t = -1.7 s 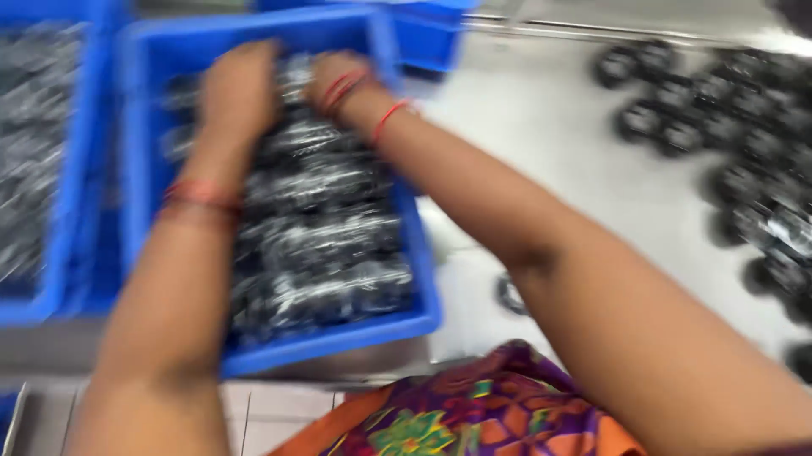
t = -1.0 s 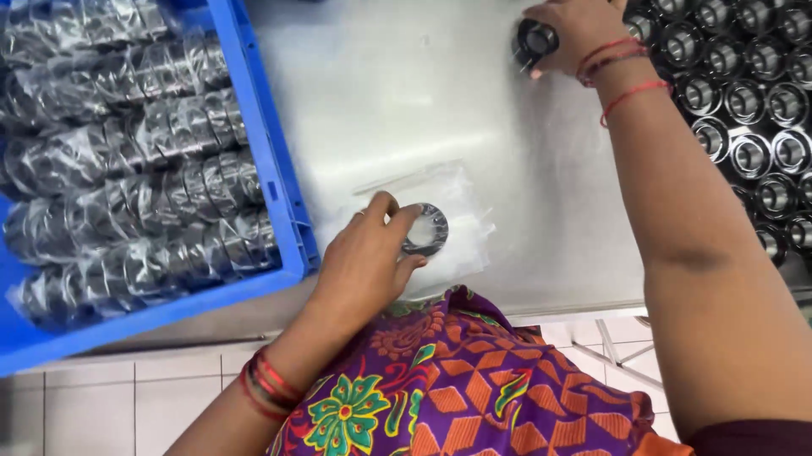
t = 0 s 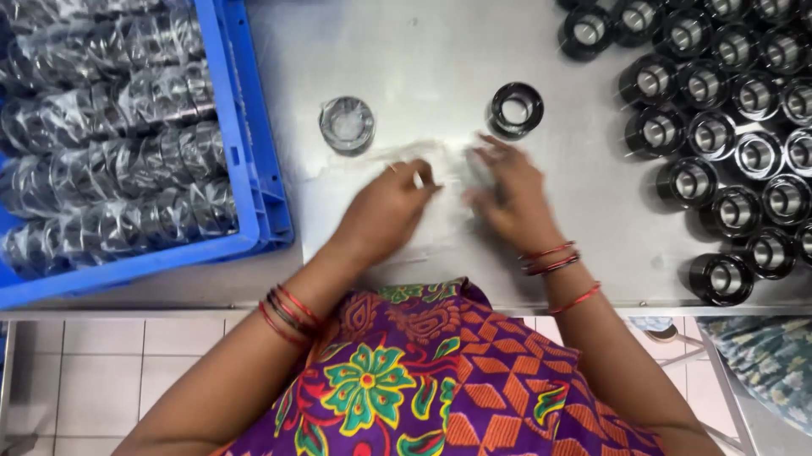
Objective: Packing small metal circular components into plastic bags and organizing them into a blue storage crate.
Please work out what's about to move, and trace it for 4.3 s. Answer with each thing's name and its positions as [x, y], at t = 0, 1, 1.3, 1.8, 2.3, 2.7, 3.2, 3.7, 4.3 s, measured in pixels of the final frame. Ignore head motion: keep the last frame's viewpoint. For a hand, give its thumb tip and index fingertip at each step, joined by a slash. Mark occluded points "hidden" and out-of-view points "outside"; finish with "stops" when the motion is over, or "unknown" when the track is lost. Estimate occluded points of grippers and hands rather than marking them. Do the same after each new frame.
black metal ring in clear bag: [346, 124] [346, 124] [346, 124] [346, 124] [346, 124] [346, 124] [346, 124] [346, 124] [365, 74]
black metal ring: [515, 110] [526, 170] [497, 178] [449, 157] [429, 146] [470, 138] [464, 152] [392, 93] [370, 51]
left hand: [418, 188]/[424, 180] [458, 162]/[451, 162] [451, 182]/[452, 170] [442, 157]/[440, 152] [430, 143]/[429, 137] [484, 107]/[483, 97] [439, 185]/[444, 171] [396, 214]/[374, 164] [324, 287]/[309, 263]
right hand: [466, 199]/[476, 147] [511, 200]/[532, 129] [511, 198]/[499, 132] [470, 186]/[462, 147] [434, 158]/[443, 107] [455, 182]/[460, 148] [459, 159]/[452, 149] [393, 102]/[388, 84] [360, 85]/[343, 37]

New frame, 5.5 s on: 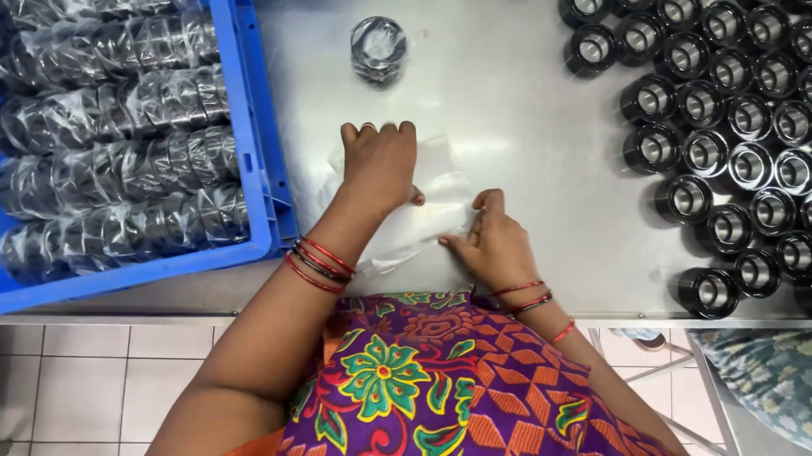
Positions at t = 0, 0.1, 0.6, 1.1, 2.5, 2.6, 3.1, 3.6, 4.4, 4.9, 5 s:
stack of clear plastic bags: [412, 209] [414, 211] [463, 206] [437, 188] [429, 243] [427, 245] [426, 241] [419, 240] [374, 209] stops
black metal ring: hidden hidden hidden hidden [685, 284] [672, 272] [654, 247] [558, 202] [538, 201] [522, 241] [522, 237]
black metal ring: hidden hidden hidden hidden hidden hidden hidden [588, 168] [555, 150] stops
black metal ring: hidden hidden hidden hidden hidden hidden hidden [566, 130] [530, 108] stops
black metal ring: hidden hidden hidden hidden hidden hidden hidden [608, 223] [595, 223] [581, 223] [581, 223]
black metal ring: hidden hidden hidden hidden hidden hidden hidden [629, 190] [596, 167] [593, 177] [593, 177]
black metal ring: hidden hidden hidden hidden hidden hidden hidden [609, 128] [581, 114] stops
left hand: [420, 204]/[402, 145] [417, 208]/[403, 169] [472, 191]/[458, 178] [439, 128]/[441, 161] [458, 181]/[426, 203] [458, 185]/[426, 205] [455, 188]/[425, 207] [462, 188]/[432, 199] [446, 238]/[449, 228] [465, 215]/[459, 213] [465, 222]/[463, 217]
right hand: [444, 237]/[480, 206] [440, 240]/[474, 207] [509, 164]/[491, 162] [427, 181]/[430, 179] [774, 254]/[811, 259] [755, 240]/[793, 244] [742, 190]/[767, 189] [699, 150]/[722, 150] [506, 222]/[558, 182] [510, 265]/[528, 214] [523, 262]/[524, 212]

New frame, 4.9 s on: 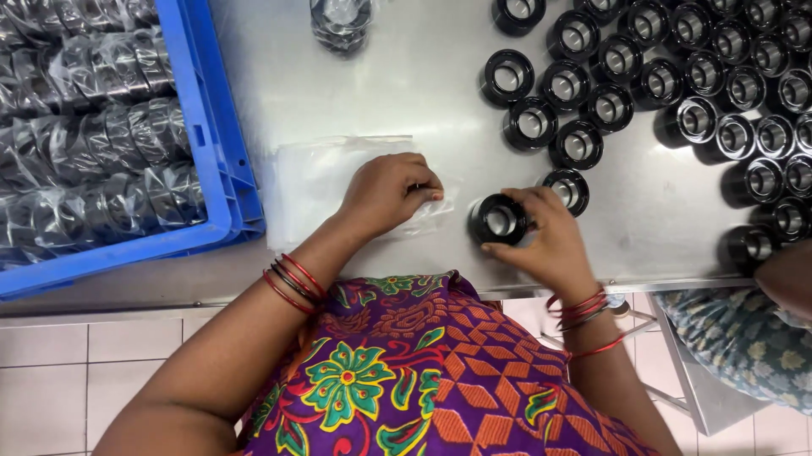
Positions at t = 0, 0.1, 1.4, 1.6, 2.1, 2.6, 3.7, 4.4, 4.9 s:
black metal ring: [500, 220] [500, 216] [486, 175] [470, 139] [432, 114] [432, 114] [432, 114] [412, 89] [419, 89]
black metal ring: [530, 123] [530, 123] [530, 123] [530, 123] [496, 152] [448, 194] [449, 181] [418, 71] [423, 64]
black metal ring: [506, 76] [506, 76] [506, 76] [506, 76] [506, 76] [506, 76] [506, 76] [506, 76] [491, 166]
left hand: [440, 195]/[434, 193] [440, 202]/[437, 197] [434, 199]/[435, 176] [428, 221]/[429, 220] [441, 188]/[436, 186] [437, 196]/[433, 190] [437, 207]/[438, 190] [431, 221]/[431, 219] [442, 184]/[443, 185]
right hand: [488, 246]/[505, 192] [501, 242]/[501, 190] [479, 189]/[484, 178] [479, 173]/[484, 137] [480, 172]/[516, 133] [470, 197]/[473, 172] [463, 179]/[445, 173] [426, 116]/[429, 64] [497, 201]/[483, 143]

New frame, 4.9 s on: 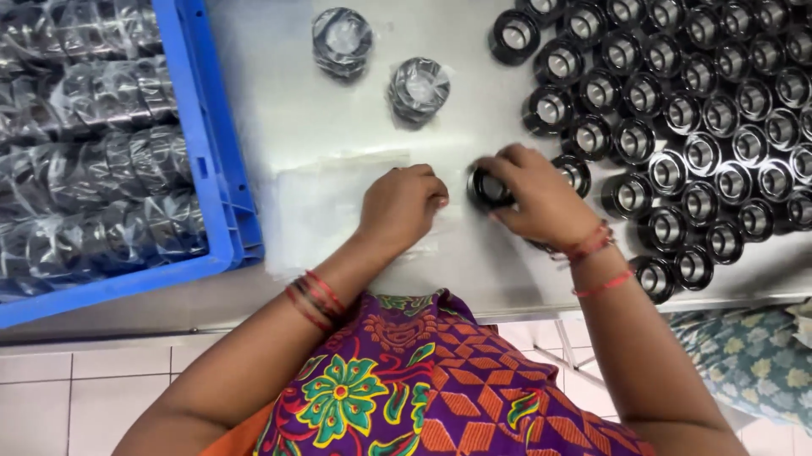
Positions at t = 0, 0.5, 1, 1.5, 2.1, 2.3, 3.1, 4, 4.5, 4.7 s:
black metal ring: [490, 184] [438, 196] [463, 200] [479, 126] [479, 126] [479, 126] [479, 126] [479, 126] hidden hidden
black metal ring: [559, 228] [559, 228] [559, 228] [559, 228] [492, 226] [429, 201] [479, 192] [484, 127] stops
black metal ring: [570, 175] [570, 175] [570, 175] [570, 175] [570, 175] [570, 175] [570, 175] [506, 204] [469, 191] [450, 185]
left hand: [441, 200]/[442, 201] [464, 190]/[460, 187] [441, 218]/[446, 208] [440, 225]/[436, 217] [451, 215]/[448, 209] [454, 207]/[453, 204] [452, 213]/[452, 201] [454, 209]/[452, 203] [460, 158]/[460, 160] [466, 158]/[462, 162]
right hand: [495, 216]/[482, 161] [491, 227]/[487, 160] [472, 209]/[464, 200] [501, 186]/[517, 144] [473, 226]/[487, 175] [480, 209]/[482, 174] [472, 192]/[463, 183] [510, 218]/[533, 157] [444, 250]/[457, 160] [447, 221]/[475, 158]

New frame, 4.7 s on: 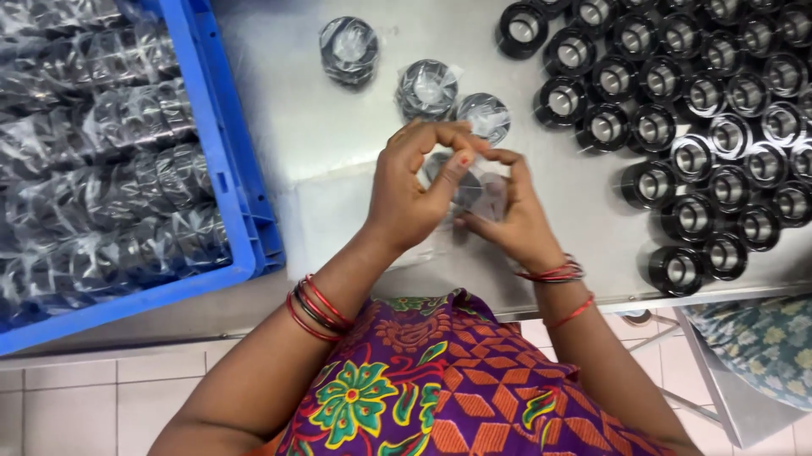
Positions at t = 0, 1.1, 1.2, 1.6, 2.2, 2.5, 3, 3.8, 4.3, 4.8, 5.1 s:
black metal ring: [454, 181] [437, 83] [433, 80] [442, 80] stops
black metal ring: [561, 101] [561, 101] [561, 101] [562, 106] [520, 217] [464, 198] [431, 188] [416, 201] [406, 189] [443, 200] [493, 128]
left hand: [468, 153]/[465, 158] [428, 219]/[433, 205] [431, 236]/[439, 226] [464, 236]/[461, 230] [463, 212]/[461, 207] [468, 197]/[462, 196] [401, 195]/[395, 190] [409, 198]/[400, 192] [433, 162]/[419, 165] [424, 219]/[430, 203] [436, 202]/[434, 167]
right hand: [455, 217]/[480, 152] [437, 95]/[451, 70] [411, 119]/[441, 81] [537, 140]/[583, 98] [527, 239]/[511, 205] [495, 205]/[495, 217] [460, 198]/[456, 180] [446, 198]/[435, 179] [417, 239]/[423, 129] [467, 209]/[446, 188] [491, 142]/[501, 130]

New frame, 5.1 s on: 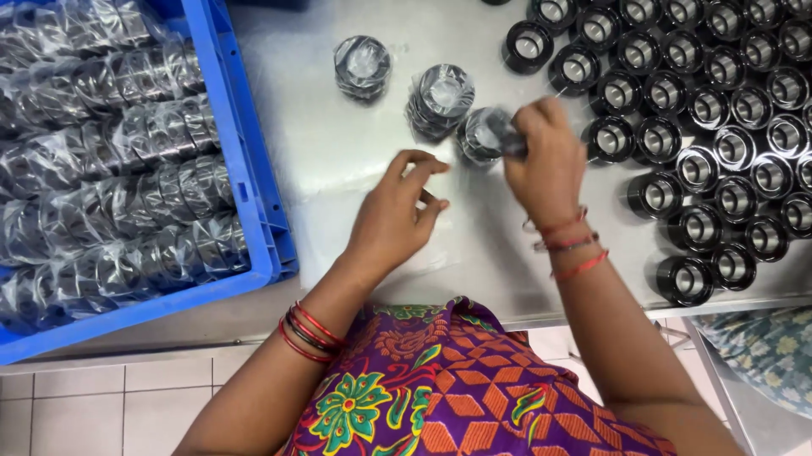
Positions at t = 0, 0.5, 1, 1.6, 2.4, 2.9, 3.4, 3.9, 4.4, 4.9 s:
black metal ring: [363, 66] [363, 66] [338, 59] [341, 52] stops
black metal ring: [480, 139] [481, 142] [446, 59] hidden hidden hidden hidden hidden hidden hidden
black metal ring: [445, 92] [451, 94] [414, 66] [402, 52] stops
black metal ring: [502, 132] [489, 131] [448, 43] [450, 27] stops
black metal ring: [528, 47] [528, 47] [528, 47] [524, 59] [540, 202] [516, 209] [483, 175] [497, 188] [543, 170] [523, 136]
black metal ring: [609, 139] [609, 139] [609, 139] [609, 139] [609, 139] [609, 139] [609, 139] [609, 139] [609, 139] [571, 183]
left hand: [446, 205]/[445, 170] [435, 123]/[469, 57] [416, 98]/[403, 34] [425, 248]/[432, 243] [476, 223]/[473, 210] [470, 207]/[467, 201] [479, 140]/[477, 142] [482, 210]/[482, 200] [470, 220]/[472, 216] [473, 204]/[472, 201]
right hand: [500, 147]/[510, 135] [475, 173]/[496, 85] [440, 86]/[445, 11] [535, 94]/[515, 34] [522, 231]/[545, 173] [525, 231]/[522, 176] [486, 225]/[493, 162] [485, 189]/[487, 173] [540, 196]/[557, 162] [541, 208]/[573, 164]

